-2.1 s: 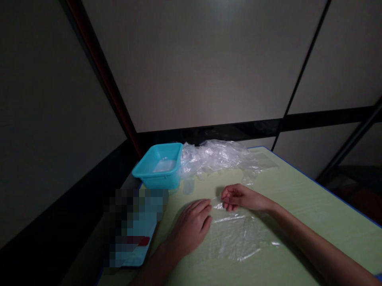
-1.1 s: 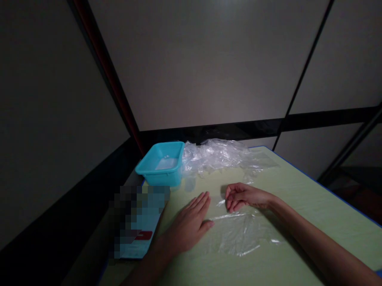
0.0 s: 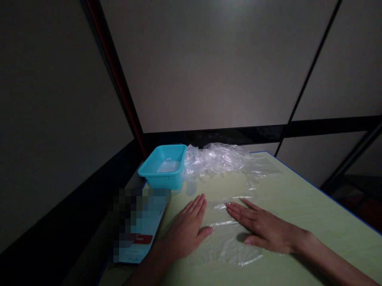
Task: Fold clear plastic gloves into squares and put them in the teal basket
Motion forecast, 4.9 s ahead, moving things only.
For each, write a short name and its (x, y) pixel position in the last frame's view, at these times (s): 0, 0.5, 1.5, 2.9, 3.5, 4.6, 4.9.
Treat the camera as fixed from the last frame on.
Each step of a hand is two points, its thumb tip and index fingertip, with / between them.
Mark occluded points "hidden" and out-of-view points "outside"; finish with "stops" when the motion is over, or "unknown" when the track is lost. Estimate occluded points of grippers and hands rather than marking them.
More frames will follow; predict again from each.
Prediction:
clear plastic bag with handles: (227, 234) (227, 234) (228, 233) (231, 231) (233, 232) (235, 232) (238, 233)
left hand: (209, 232)/(207, 203) (208, 233)/(206, 201) (210, 227)/(208, 199) (209, 218)/(212, 201) (220, 237)/(226, 214) (224, 248)/(234, 230) (226, 250)/(235, 241)

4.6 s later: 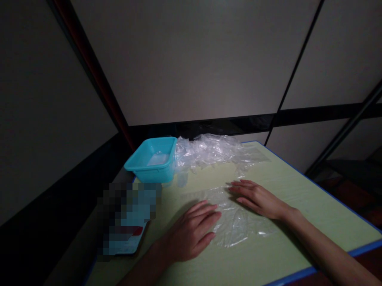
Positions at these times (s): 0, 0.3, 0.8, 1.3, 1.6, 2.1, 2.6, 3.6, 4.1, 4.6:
clear plastic bag with handles: (223, 218) (225, 218) (223, 220) (223, 226) (224, 231) (225, 244) stops
left hand: (212, 233)/(222, 216) (213, 234)/(223, 226) (228, 257)/(234, 246) outside/(251, 256) (243, 285)/(257, 263) (211, 222)/(222, 214) (195, 202)/(202, 194) stops
right hand: (238, 202)/(227, 193) (235, 204)/(225, 194) (232, 206)/(222, 195) (224, 218)/(212, 200) (221, 229)/(205, 208) (236, 210)/(219, 200) (242, 196)/(228, 193) (227, 189)/(230, 180) (228, 187)/(230, 178) (232, 185)/(232, 176)

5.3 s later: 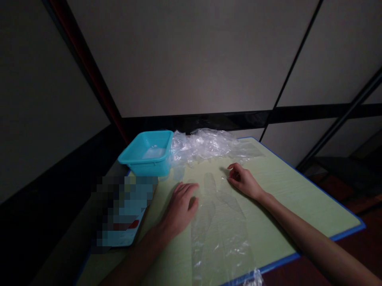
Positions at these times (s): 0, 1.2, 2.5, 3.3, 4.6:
left hand: (196, 198)/(203, 189) (231, 192)/(232, 196) (229, 192)/(230, 199) (228, 192)/(231, 198) (189, 191)/(195, 179)
right hand: (230, 179)/(228, 171) (231, 178)/(227, 169) (231, 181)/(228, 168) (232, 172)/(232, 165) (233, 174)/(233, 164)

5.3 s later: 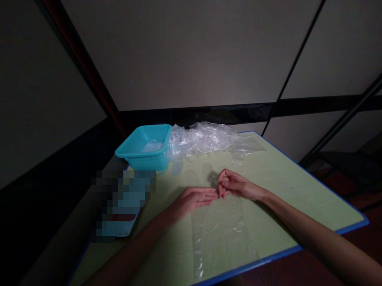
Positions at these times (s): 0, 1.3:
left hand: (207, 194)/(216, 192) (204, 186)/(216, 192)
right hand: (223, 184)/(222, 183) (242, 262)/(226, 242)

